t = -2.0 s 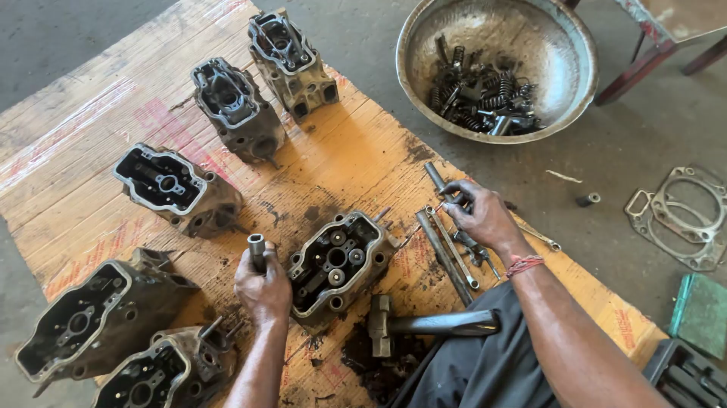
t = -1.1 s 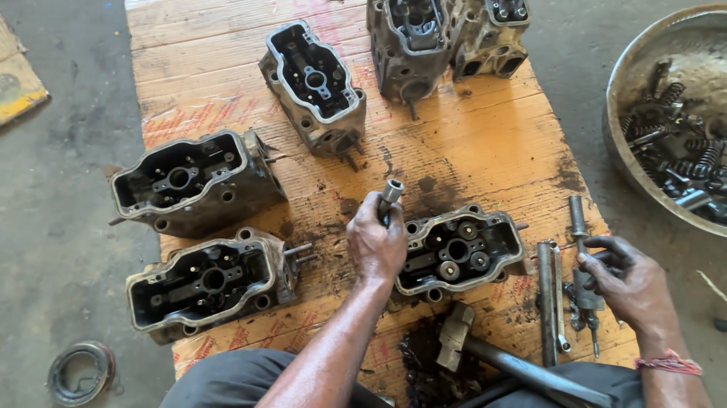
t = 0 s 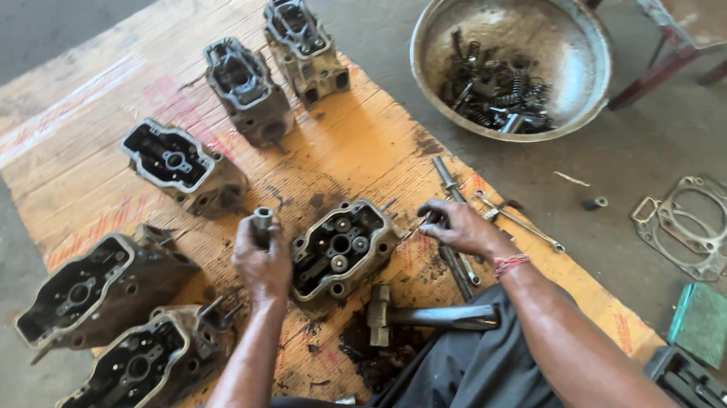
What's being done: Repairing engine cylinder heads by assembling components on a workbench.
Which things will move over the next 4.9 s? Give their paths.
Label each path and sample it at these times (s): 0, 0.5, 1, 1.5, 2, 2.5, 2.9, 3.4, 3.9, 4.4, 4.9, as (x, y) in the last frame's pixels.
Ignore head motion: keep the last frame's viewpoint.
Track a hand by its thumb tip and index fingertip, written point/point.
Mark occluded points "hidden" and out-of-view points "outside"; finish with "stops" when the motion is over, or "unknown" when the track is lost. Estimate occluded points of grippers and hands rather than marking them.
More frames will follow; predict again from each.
long steel socket tool: (262, 227) (243, 225) (247, 229) (310, 202) (316, 202) (329, 197) (336, 199) (339, 197) (343, 195) (346, 193) (339, 191)
short sledge hammer: (409, 316) (409, 316) (409, 316) (409, 316) (409, 316) (422, 313) (337, 189) (329, 200) (335, 196) (362, 169) (471, 236)
left hand: (271, 223)/(266, 222) (258, 212)/(264, 207) (268, 211)/(281, 203) (337, 193)/(351, 184) (340, 187)/(357, 186) (340, 190)/(350, 192) (345, 196)/(352, 194) (348, 191)/(356, 182) (352, 186)/(358, 183) (359, 186)/(365, 193) (353, 189)/(356, 178)
right hand: (422, 229)/(421, 214) (428, 222)/(427, 212) (426, 224)/(427, 215) (423, 224)/(423, 209) (414, 307)/(420, 282) (443, 343)/(443, 307) (342, 224)/(350, 216) (328, 235)/(343, 231) (340, 230)/(351, 222) (344, 213)/(358, 221) (423, 188)/(437, 207)

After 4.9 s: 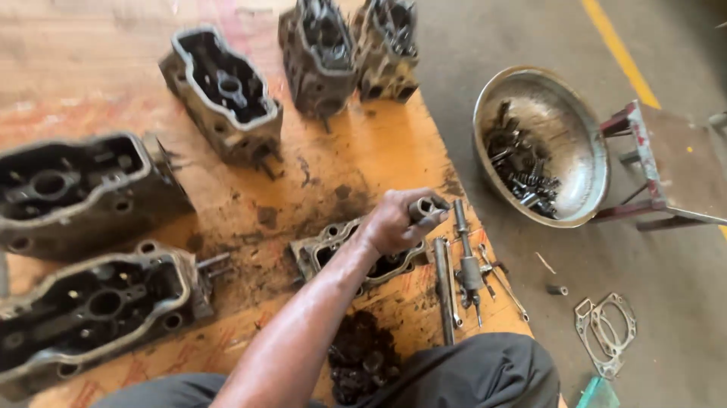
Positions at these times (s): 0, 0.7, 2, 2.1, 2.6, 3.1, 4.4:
long steel socket tool: (420, 211) (420, 204) (344, 258) (342, 257) (336, 257) (345, 256) (347, 255)
short sledge hammer: (542, 311) (564, 397) (416, 345) stops
valve spring with retainer: hidden hidden hidden hidden (404, 267) (577, 214) (579, 196)
left hand: (440, 217)/(442, 208) (450, 217)/(457, 194) (345, 264)/(337, 237) (345, 263)/(336, 235) (339, 262)/(332, 237) (350, 259)/(342, 233) (360, 253)/(346, 234)
right hand: (544, 258)/(540, 278) outside (386, 267)/(399, 251) (390, 267)/(400, 254) (411, 278)/(418, 266) (570, 213)/(577, 208) (572, 201)/(586, 189)

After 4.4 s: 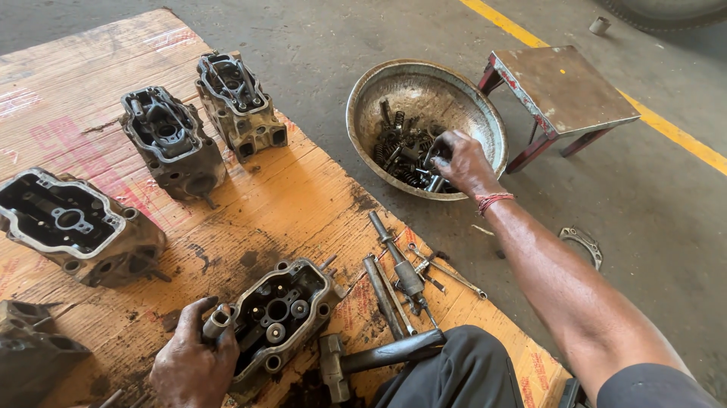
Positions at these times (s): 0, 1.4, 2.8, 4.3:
long steel socket tool: (217, 323) (219, 325) (257, 324) (273, 318)
short sledge hammer: (366, 359) (366, 359) (354, 357) (395, 357)
left hand: (230, 314)/(211, 302) (232, 315)/(213, 305) (295, 302)/(306, 284) (295, 301)/(297, 310)
right hand: (432, 161)/(438, 145) (444, 149)/(439, 132) (384, 370)/(383, 349) (402, 407)/(400, 374)

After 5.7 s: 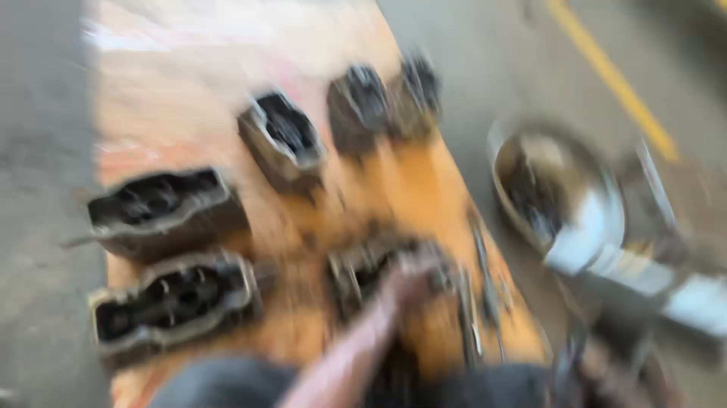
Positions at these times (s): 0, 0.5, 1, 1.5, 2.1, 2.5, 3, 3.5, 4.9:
long steel socket tool: hidden (381, 234) (379, 224) (373, 204) (375, 203) (378, 212) (382, 218) (392, 239) (414, 251)
short sledge hammer: (630, 312) (556, 328) (489, 342) (429, 355) (429, 355) (429, 355) (429, 355) (424, 346) (523, 274)
left hand: (447, 281)/(437, 257) (406, 229)/(419, 222) (407, 222)/(410, 225) (398, 203)/(396, 206) (397, 203)/(397, 206) (399, 211)/(391, 222) (404, 221)/(410, 218) (419, 238)/(424, 238) (428, 259)/(425, 242)

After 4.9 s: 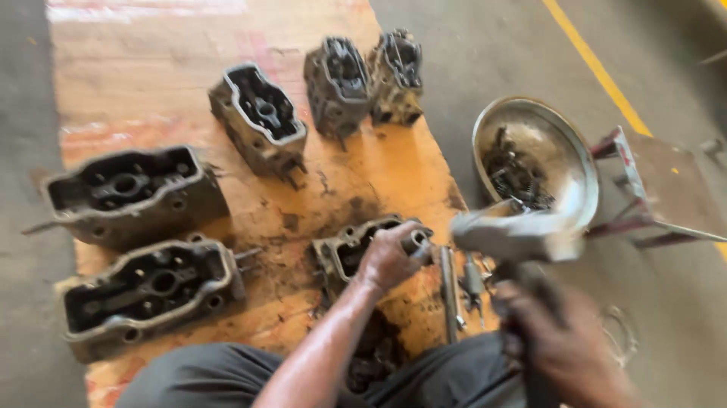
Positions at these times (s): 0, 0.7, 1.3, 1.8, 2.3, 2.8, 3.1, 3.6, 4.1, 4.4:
long steel socket tool: (415, 241) (413, 219) (387, 204) (324, 217) (321, 202) (313, 196) (315, 196) (348, 210) (428, 239) (434, 245)
short sledge hammer: (525, 266) (639, 338) (425, 323) (414, 333) stops
valve spring with retainer: (372, 263) (372, 263) (372, 263) (372, 263) (401, 262) (538, 205) hidden hidden hidden hidden
left hand: (428, 250)/(426, 232) (437, 231)/(435, 205) (417, 213)/(419, 200) (356, 210)/(358, 209) (347, 201)/(343, 201) (339, 196)/(340, 195) (341, 196)/(340, 193) (372, 210)/(376, 204) (454, 237)/(452, 247) (462, 248)/(456, 253)
right hand: (496, 298)/(498, 295) (568, 357)/(568, 338) (438, 328)/(440, 318) (415, 295)/(426, 271) (431, 259)/(435, 251) (555, 203)/(557, 208) (561, 211)/(562, 207) (464, 278)/(462, 272) stops

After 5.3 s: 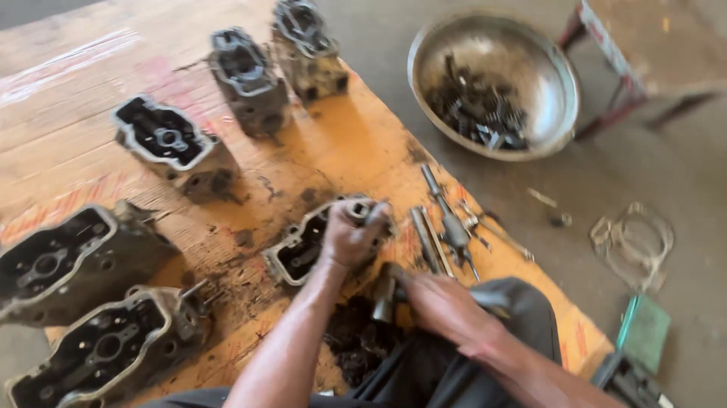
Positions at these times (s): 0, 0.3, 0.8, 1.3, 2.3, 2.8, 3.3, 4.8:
long steel socket tool: (357, 212) (360, 201) (378, 211) (380, 200) (282, 202) (278, 242) (264, 229) (246, 214)
short sledge hammer: (409, 295) (495, 242) (431, 200) (441, 245) (452, 302) (350, 354) (371, 370) (371, 370)
left hand: (385, 203)/(385, 220) (385, 204)/(378, 224) (398, 209)/(382, 228) (402, 203)/(392, 217) (321, 198)/(327, 212) (307, 229)/(311, 242) (289, 214)/(298, 233) (269, 212)/(260, 224)
right hand: (418, 311)/(414, 295) (467, 286)/(465, 258) (401, 231)/(403, 227) (494, 311)/(501, 289) (467, 330)/(464, 291) (370, 364)/(375, 344) (413, 294)/(414, 299) (473, 187)/(470, 184)

